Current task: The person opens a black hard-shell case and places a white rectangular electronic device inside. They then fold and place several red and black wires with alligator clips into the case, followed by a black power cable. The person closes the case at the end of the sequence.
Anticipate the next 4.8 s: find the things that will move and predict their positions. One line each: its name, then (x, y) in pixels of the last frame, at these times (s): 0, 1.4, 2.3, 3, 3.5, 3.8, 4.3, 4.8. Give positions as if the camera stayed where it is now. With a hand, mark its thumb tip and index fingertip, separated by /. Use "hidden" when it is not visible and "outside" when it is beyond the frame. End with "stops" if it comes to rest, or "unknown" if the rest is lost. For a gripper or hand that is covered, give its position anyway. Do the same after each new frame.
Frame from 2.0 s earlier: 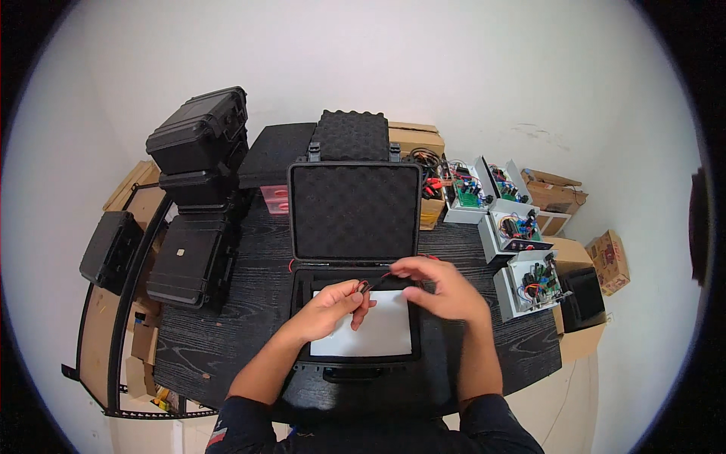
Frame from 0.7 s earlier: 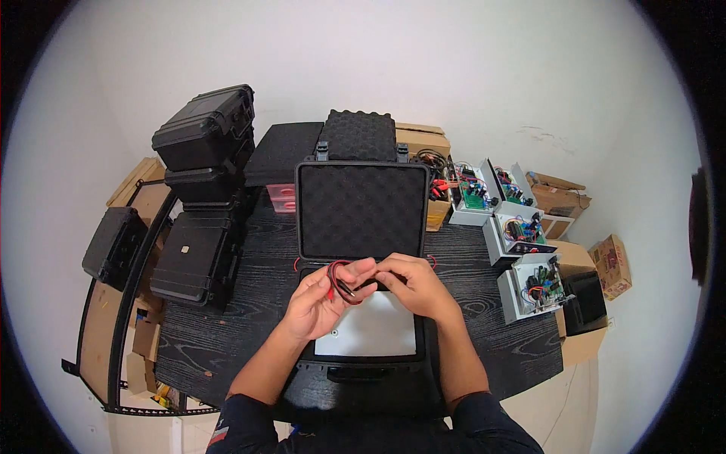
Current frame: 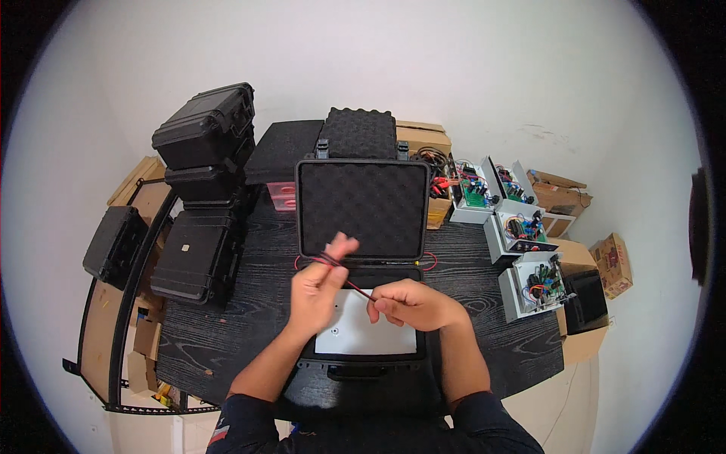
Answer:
red and black wire with alligator clips: (332, 264) (305, 254) (361, 290) (322, 260) (354, 270) (359, 276) (356, 295) (320, 300)
left hand: (341, 267)/(347, 246) (286, 247)/(300, 219) (348, 279)/(366, 309) (300, 247)/(312, 244) (347, 269)/(363, 265) (350, 272)/(371, 276) (353, 274)/(368, 295) (324, 308)/(323, 285)
right hand: (376, 305)/(377, 321) (374, 292)/(368, 289) (369, 273)/(365, 273) (357, 294)/(349, 290) (353, 290)/(365, 287) (355, 295)/(365, 287) (363, 300)/(353, 274) (338, 300)/(329, 281)

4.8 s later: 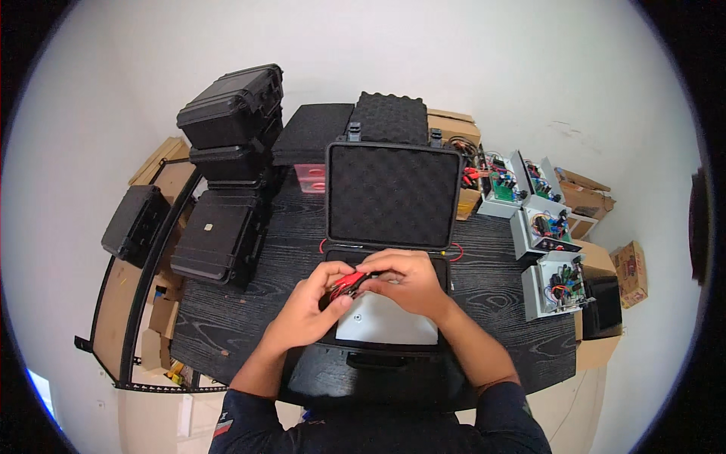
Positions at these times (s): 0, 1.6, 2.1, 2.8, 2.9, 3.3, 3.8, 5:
red and black wire with alligator clips: (346, 285) (321, 317) (324, 320) (331, 320) (332, 321) (328, 319) (321, 313) hidden
left hand: (349, 294)/(350, 271) (327, 318)/(322, 306) (333, 334)/(316, 321) (338, 338)/(320, 332) (337, 335)/(320, 329) (335, 335)/(318, 337) (331, 320)/(317, 305) (328, 308)/(323, 303)
right hand: (364, 287)/(356, 267) (331, 321)/(326, 306) (333, 323)/(322, 307) (342, 315)/(328, 308) (343, 316)/(331, 309) (338, 313)/(327, 307) (336, 309)/(332, 304) (346, 292)/(346, 288)

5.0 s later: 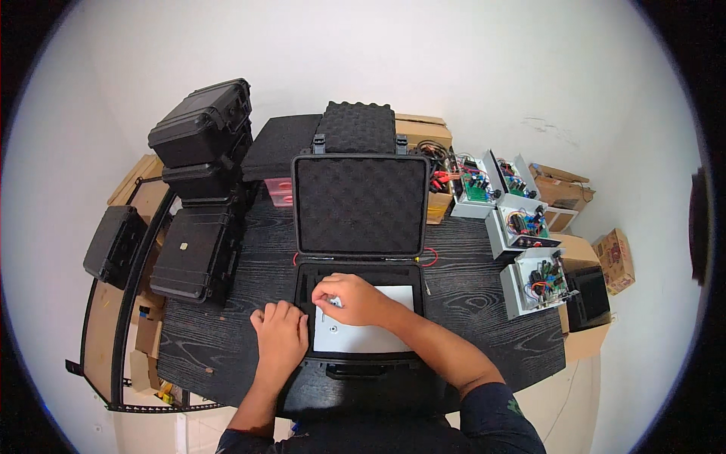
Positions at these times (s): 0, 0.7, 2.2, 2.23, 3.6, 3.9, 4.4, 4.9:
black power cable: (432, 151) (428, 150) (526, 191) (525, 202) (468, 182) (391, 274) (394, 292) (390, 293)
left hand: (304, 320)/(300, 316) (307, 320)/(301, 321) (356, 303)/(350, 296) (361, 303)/(356, 296) (382, 299)/(385, 284) (380, 286)/(381, 264) (346, 253)/(360, 266) (338, 251)/(354, 261)
right hand: (320, 304)/(320, 300) (434, 155)/(435, 149) (528, 208)/(527, 206) (527, 214)/(527, 211) (479, 169)/(472, 157) (410, 261)/(401, 257) (428, 313)/(423, 268) (414, 298)/(411, 290)

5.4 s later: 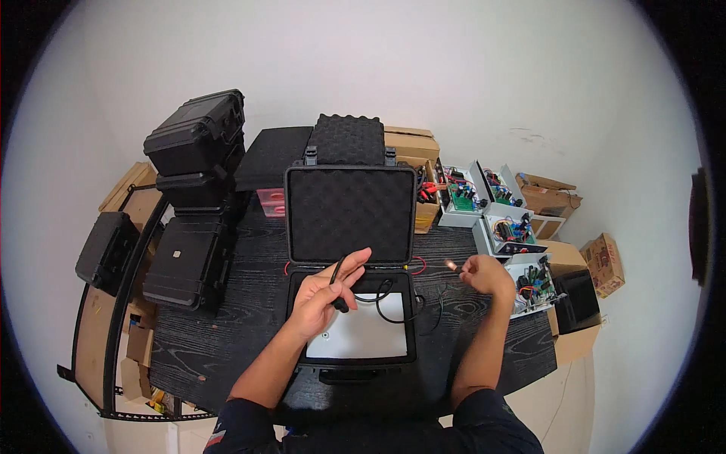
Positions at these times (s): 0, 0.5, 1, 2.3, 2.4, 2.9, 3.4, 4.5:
black power cable: (380, 297) (358, 300) (360, 319) (350, 320) (336, 314) (335, 287) (351, 310) (352, 301)
left hand: (341, 284)/(356, 305) (332, 305)/(330, 226) (341, 349)/(395, 333) (345, 347)/(385, 328) (334, 324)/(373, 292) (324, 266)/(326, 224) (344, 316)/(369, 341) (360, 314)/(373, 302)
right hand: (455, 281)/(459, 271) (373, 310)/(371, 296) (377, 303)/(357, 290) (367, 303)/(359, 289) (369, 290)/(357, 276) (382, 329)/(377, 330) (374, 291)/(367, 286) (372, 331)/(374, 325)

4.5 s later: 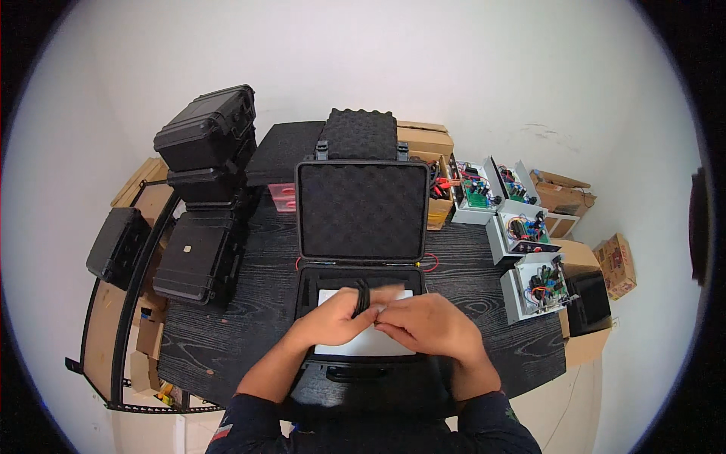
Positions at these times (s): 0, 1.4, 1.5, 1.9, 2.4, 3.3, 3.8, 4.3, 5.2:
black power cable: (362, 299) (302, 281) (303, 280) (316, 279) (328, 273) (337, 277) (336, 282) hidden hidden
left hand: (370, 312)/(383, 300) (304, 283)/(298, 273) (305, 281)/(298, 270) (317, 286)/(311, 278) (313, 282)/(321, 264) (322, 278)/(324, 276) (327, 292)/(329, 281) (328, 293)/(331, 270) (321, 292)/(321, 260)
right hand: (381, 329)/(384, 324) (318, 279)/(310, 273) (320, 281)/(310, 274) (340, 273)/(330, 248) (355, 284)/(355, 275) (362, 278)/(354, 268) (355, 292)/(351, 279) (353, 296)/(348, 281) (425, 181)/(432, 181)

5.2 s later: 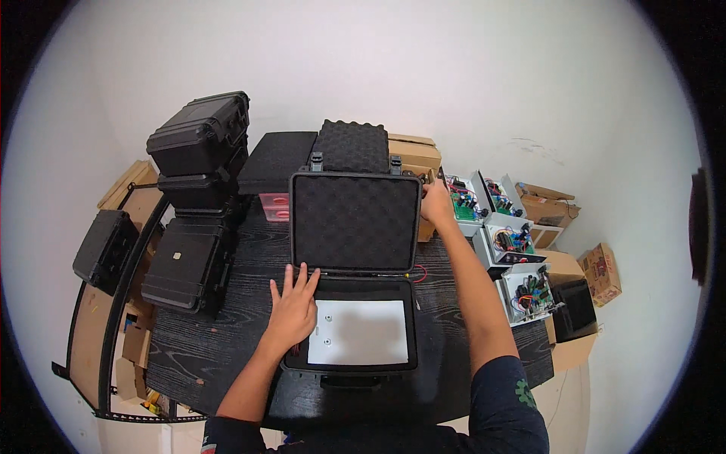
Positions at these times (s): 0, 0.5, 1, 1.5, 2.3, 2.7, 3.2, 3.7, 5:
black cable with metal connector and red leads: (429, 179) (465, 169) (441, 229) (367, 299) (345, 284) (346, 286) (348, 288) hidden hidden
left hand: (312, 302)/(312, 271) (322, 306)/(311, 273) (336, 281)/(334, 252) (328, 277)/(343, 275) (326, 281)/(330, 273) (320, 287)/(321, 280) (309, 285)/(318, 275) (326, 296)/(328, 287) (326, 289)/(328, 276)
right hand: (413, 194)/(420, 194) (468, 176)/(462, 176) (464, 241)/(450, 230) (407, 313)/(390, 301) (363, 288)/(361, 277) (376, 292)/(376, 282) (382, 295)/(381, 291) (433, 202)/(434, 199) (496, 179)/(485, 181)

